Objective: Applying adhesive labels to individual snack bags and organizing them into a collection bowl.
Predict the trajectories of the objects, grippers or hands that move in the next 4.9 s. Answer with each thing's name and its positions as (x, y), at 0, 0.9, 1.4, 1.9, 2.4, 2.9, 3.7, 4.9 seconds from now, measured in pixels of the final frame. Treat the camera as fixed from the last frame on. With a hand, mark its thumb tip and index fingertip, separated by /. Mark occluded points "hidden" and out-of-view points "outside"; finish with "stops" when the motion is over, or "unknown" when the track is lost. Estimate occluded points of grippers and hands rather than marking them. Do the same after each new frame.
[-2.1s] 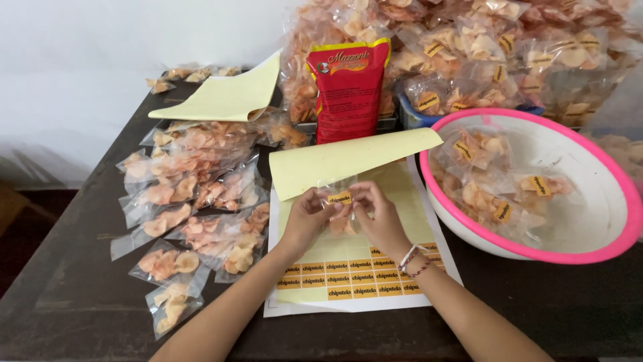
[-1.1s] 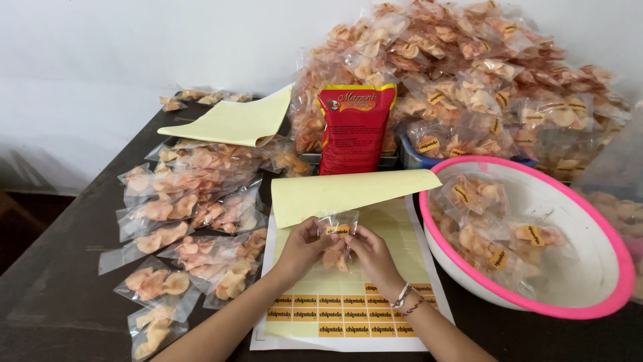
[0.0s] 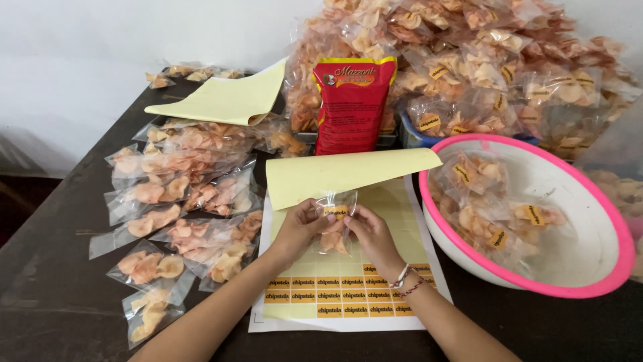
left hand: (339, 217)/(335, 214) (332, 206)/(333, 216) (334, 207)/(338, 227) (333, 206)/(335, 226) (335, 208)/(335, 226) (335, 210)/(334, 228) (336, 208)/(336, 228) (338, 213)/(341, 231)
right hand: (344, 218)/(339, 213) (348, 213)/(340, 223) (349, 212)/(342, 224) (345, 214)/(364, 199) (356, 212)/(348, 204) (356, 213)/(348, 210) (348, 224)/(343, 218) (349, 227)/(352, 222)

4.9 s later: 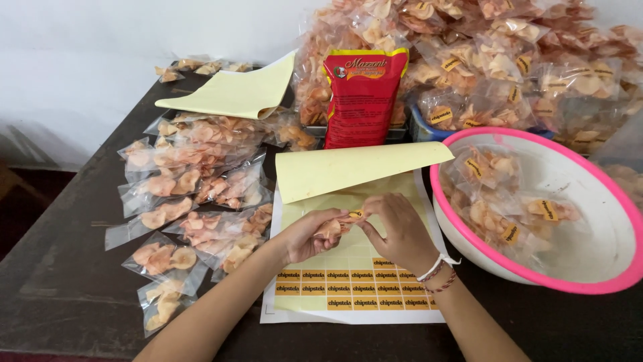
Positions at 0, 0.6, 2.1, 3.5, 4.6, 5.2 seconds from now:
labeled clear bag of chips: (339, 222) (341, 217) (368, 205) (505, 175) stops
left hand: (348, 208)/(352, 227) (346, 203)/(356, 202) (336, 203)/(341, 196) (350, 222)/(351, 207) (355, 252)/(356, 219) (355, 252)/(354, 219)
right hand: (360, 222)/(363, 217) (361, 214)/(365, 198) (388, 195)/(394, 191) (396, 199)/(445, 162) (366, 238)/(356, 230) (374, 264)/(370, 256)

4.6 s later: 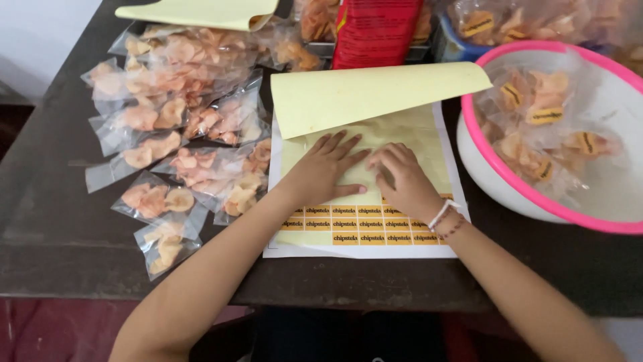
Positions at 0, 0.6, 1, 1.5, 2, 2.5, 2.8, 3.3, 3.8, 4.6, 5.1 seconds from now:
right hand: (378, 173)/(366, 164) (386, 201)/(382, 192) (385, 202)/(382, 193) (385, 201)/(381, 194) (386, 200)/(380, 191) (385, 200)/(381, 191) (386, 200)/(381, 192) (388, 200)/(382, 190) (386, 201)/(381, 191) (387, 202)/(382, 193) (387, 198)/(385, 195)

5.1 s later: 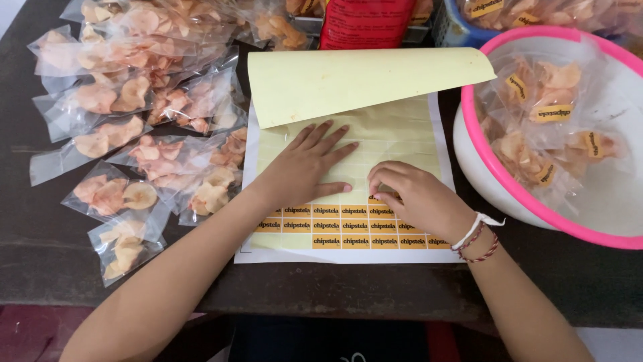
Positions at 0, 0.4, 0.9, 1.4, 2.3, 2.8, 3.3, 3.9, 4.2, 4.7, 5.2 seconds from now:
orange chipstela label: (380, 199) (380, 199) (380, 199) (380, 199) (385, 188) (376, 179) (375, 180) hidden hidden hidden hidden
left hand: (353, 189)/(355, 146) (352, 189)/(354, 147) (352, 189)/(356, 146) (352, 189)/(356, 146) (352, 188)/(355, 146) (352, 188)/(356, 145) (353, 188)/(355, 146) (353, 189)/(354, 147) (351, 186)/(353, 144) (328, 138)/(312, 101) (338, 160)/(323, 130)
right hand: (375, 198)/(373, 194) (378, 196)/(383, 198) (380, 190)/(368, 188) (382, 190)/(373, 186) (386, 186)/(384, 181) (380, 184)/(374, 168) (383, 181)/(380, 130) (386, 163)/(386, 128) (374, 160)/(365, 137) (281, 180)/(262, 155) (202, 144)/(209, 138)

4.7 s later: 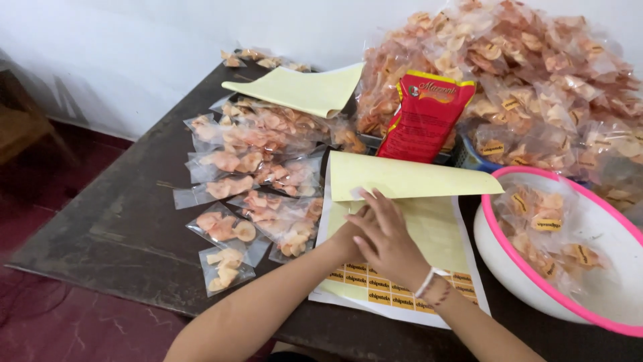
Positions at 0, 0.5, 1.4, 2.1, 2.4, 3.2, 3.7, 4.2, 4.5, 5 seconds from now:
small clear bag of pink chips: (261, 203) (261, 203) (261, 203) (396, 233) (400, 232) (404, 236) (399, 239) (404, 232) (398, 227) (399, 230)
orange chipstela label: hidden hidden (454, 186) (451, 197) (450, 201) (450, 201) (448, 204) (453, 203) (459, 202) (446, 215)
left hand: (388, 215)/(379, 188) (396, 231)/(381, 210) (413, 213)/(406, 187) (409, 217)/(407, 215) (415, 220)/(413, 215) (413, 215)/(413, 217) (413, 212)/(414, 213) (414, 227)/(414, 212) (411, 222)/(407, 207) (411, 224)/(406, 209)
right hand: (355, 238)/(344, 217) (306, 202)/(311, 199) (445, 210)/(441, 214) (443, 218)/(453, 198) (429, 222)/(431, 213) (437, 218)/(435, 222) (433, 217)/(432, 222) (441, 213)/(435, 215) (454, 210)/(467, 194) (450, 214)/(447, 207)

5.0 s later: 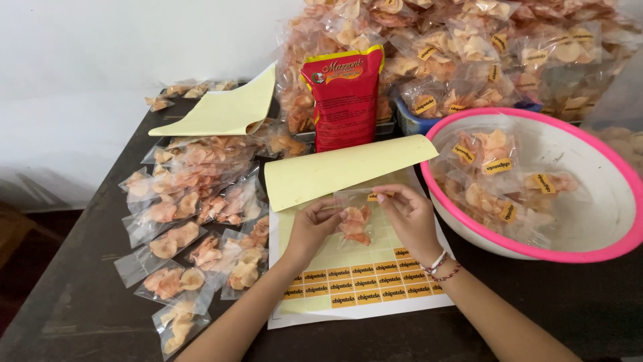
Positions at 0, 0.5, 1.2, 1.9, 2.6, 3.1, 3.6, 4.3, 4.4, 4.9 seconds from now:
orange chipstela label: (375, 197) (367, 213) stops
right hand: (378, 196)/(374, 189) (359, 216)/(357, 207) (357, 215)/(358, 207) (354, 218)/(361, 200) stops

